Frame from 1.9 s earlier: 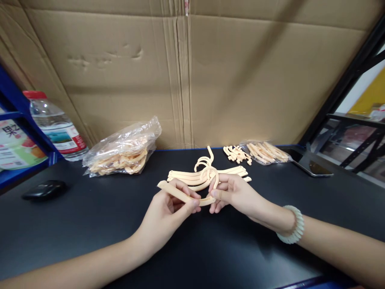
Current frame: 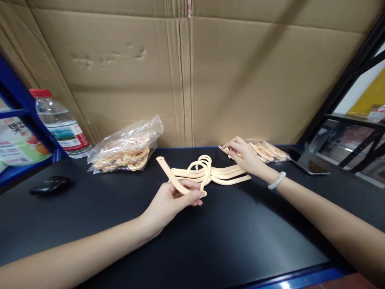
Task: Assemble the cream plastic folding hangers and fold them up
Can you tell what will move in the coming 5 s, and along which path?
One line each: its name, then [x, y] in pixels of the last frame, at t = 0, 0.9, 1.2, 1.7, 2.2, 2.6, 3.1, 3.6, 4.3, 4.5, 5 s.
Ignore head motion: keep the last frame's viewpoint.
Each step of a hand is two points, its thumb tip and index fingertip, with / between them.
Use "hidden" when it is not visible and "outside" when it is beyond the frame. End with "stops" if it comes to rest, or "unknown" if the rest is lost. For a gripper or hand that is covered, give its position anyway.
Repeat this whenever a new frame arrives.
cream folding hanger with hook: [188, 190] [182, 193] [182, 195] [183, 197] [183, 198] [183, 197] [184, 194] [191, 193] [207, 184] [210, 190] [209, 185]
cream curved hanger arm: hidden [212, 162] [208, 166] [213, 171] [212, 176] [209, 177] [206, 171] [221, 175] [233, 183] [234, 189] [229, 186]
left hand: [203, 192]/[200, 190] [203, 198]/[199, 198] [203, 200]/[201, 202] [205, 204]/[202, 204] [203, 205]/[202, 204] [202, 203]/[199, 203] [201, 199]/[195, 196] [200, 196]/[193, 193] [188, 184]/[182, 182] [188, 196]/[185, 196] [185, 189]/[183, 191]
right hand: [227, 149]/[222, 151] [209, 184]/[206, 180] [206, 192]/[207, 188] [204, 196]/[203, 192] [206, 201]/[205, 195] [203, 203]/[206, 195] [200, 201]/[206, 193] [208, 188]/[208, 179] [241, 183]/[243, 182] [240, 188]/[242, 188] [238, 183]/[239, 182]

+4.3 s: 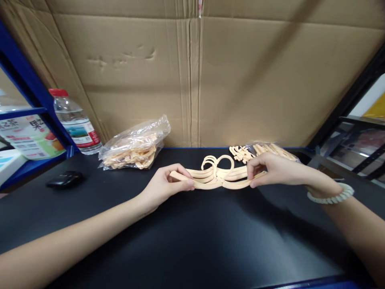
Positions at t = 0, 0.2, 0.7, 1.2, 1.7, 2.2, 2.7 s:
cream curved hanger arm: [242, 184] [242, 191] [237, 187] [234, 190] [231, 188] [227, 185] [227, 183]
left hand: [196, 183]/[190, 181] [195, 195]/[192, 195] [192, 188]/[190, 190] [204, 208]/[212, 191] [202, 208]/[211, 190] [203, 208]/[210, 188] [203, 207]/[207, 183]
right hand: [250, 185]/[251, 184] [248, 189]/[251, 190] [247, 184]/[247, 184] [237, 192]/[225, 180] [230, 194]/[218, 176] [224, 197]/[216, 172] [222, 191]/[224, 169]

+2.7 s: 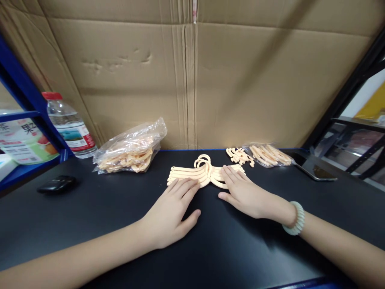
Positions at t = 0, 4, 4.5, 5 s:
cream folding hanger with hook: [208, 181] [205, 173] stops
cream curved hanger arm: [223, 185] [226, 176] stops
left hand: [198, 211]/[203, 186] [195, 202]/[198, 185] [195, 203]/[198, 186] [187, 193]/[191, 178]

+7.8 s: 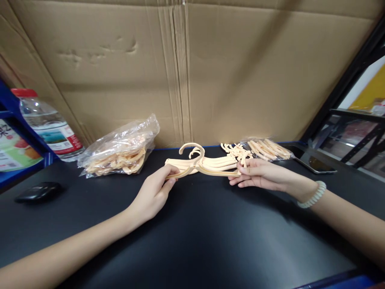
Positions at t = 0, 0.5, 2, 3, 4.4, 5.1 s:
cream folding hanger with hook: [197, 168] [196, 168] [205, 189] [199, 201] stops
cream curved hanger arm: [220, 173] [218, 174] [231, 200] [227, 199] stops
small cream hanger end hook: [243, 161] [241, 159] [262, 191] [261, 184] stops
left hand: [175, 178]/[179, 178] [175, 178]/[179, 177] [177, 196]/[173, 204] [169, 180]/[169, 183] [166, 176]/[171, 173] [168, 177]/[172, 173]
right hand: [237, 170]/[238, 173] [235, 171]/[239, 173] [263, 185]/[261, 183] [255, 178]/[255, 178] [253, 159]/[250, 160] [252, 163]/[247, 162]

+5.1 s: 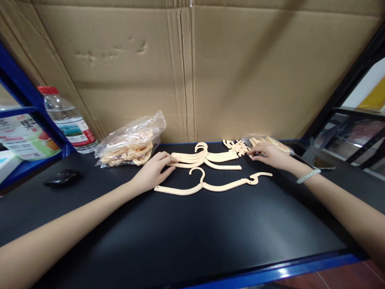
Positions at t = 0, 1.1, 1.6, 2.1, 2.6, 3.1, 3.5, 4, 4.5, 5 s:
cream folding hanger with hook: [204, 162] [206, 154] [201, 142] [203, 144] [206, 145] [207, 146] [207, 147] [208, 149] stops
small cream hanger end hook: hidden hidden hidden [261, 139] [250, 146] [255, 151] [251, 146] [247, 148] stops
left hand: [175, 167]/[178, 164] [178, 160]/[174, 162] [175, 159]/[170, 160] [176, 160]/[168, 162] [179, 163]/[168, 164] [180, 164]/[168, 164] stops
right hand: [251, 157]/[247, 156] [252, 153]/[249, 158] [252, 154]/[247, 156] [262, 133]/[257, 133] [249, 144]/[247, 144] [243, 154]/[244, 153] [244, 155]/[246, 156] [241, 159]/[246, 160] [242, 160]/[247, 161] [243, 159]/[248, 161]

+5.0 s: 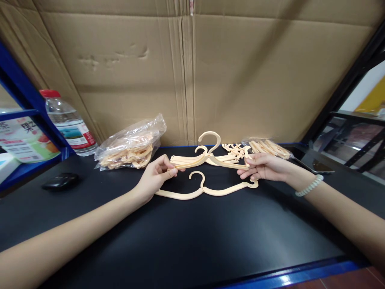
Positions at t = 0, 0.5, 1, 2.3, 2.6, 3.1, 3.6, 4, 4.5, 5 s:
cream folding hanger with hook: [203, 189] [203, 189] [203, 189] [203, 189] [203, 189] [204, 180] stops
cream curved hanger arm: [227, 190] [227, 190] [227, 190] [227, 190] [227, 190] [229, 183] [229, 182] [229, 182] [228, 183] [226, 184]
small cream hanger end hook: [255, 183] [255, 183] [255, 183] [255, 183] [255, 183] [258, 177] [258, 178] [260, 177] [266, 175] [266, 175]
cream folding hanger with hook: [209, 155] [208, 152] [207, 151] [204, 193] [207, 197] [209, 186] stops
small cream hanger end hook: [247, 153] [249, 149] [250, 147] [263, 184] [262, 187] [262, 182] [260, 182] [259, 186] [259, 186] hidden
left hand: [181, 170]/[170, 170] [182, 170]/[170, 170] [181, 170]/[169, 170] [167, 202]/[168, 208] [167, 201]/[171, 207] [175, 188]/[179, 194] [176, 189]/[183, 187] [189, 191]/[194, 185] [191, 191]/[199, 185] [190, 190]/[199, 184]
right hand: [244, 163]/[249, 165] [241, 162]/[247, 163] [240, 161]/[247, 161] [267, 183]/[264, 180] [264, 187]/[264, 184] [263, 182]/[265, 179] [262, 180]/[262, 177] [239, 175]/[234, 170] [222, 199]/[206, 181] [226, 195]/[222, 187]

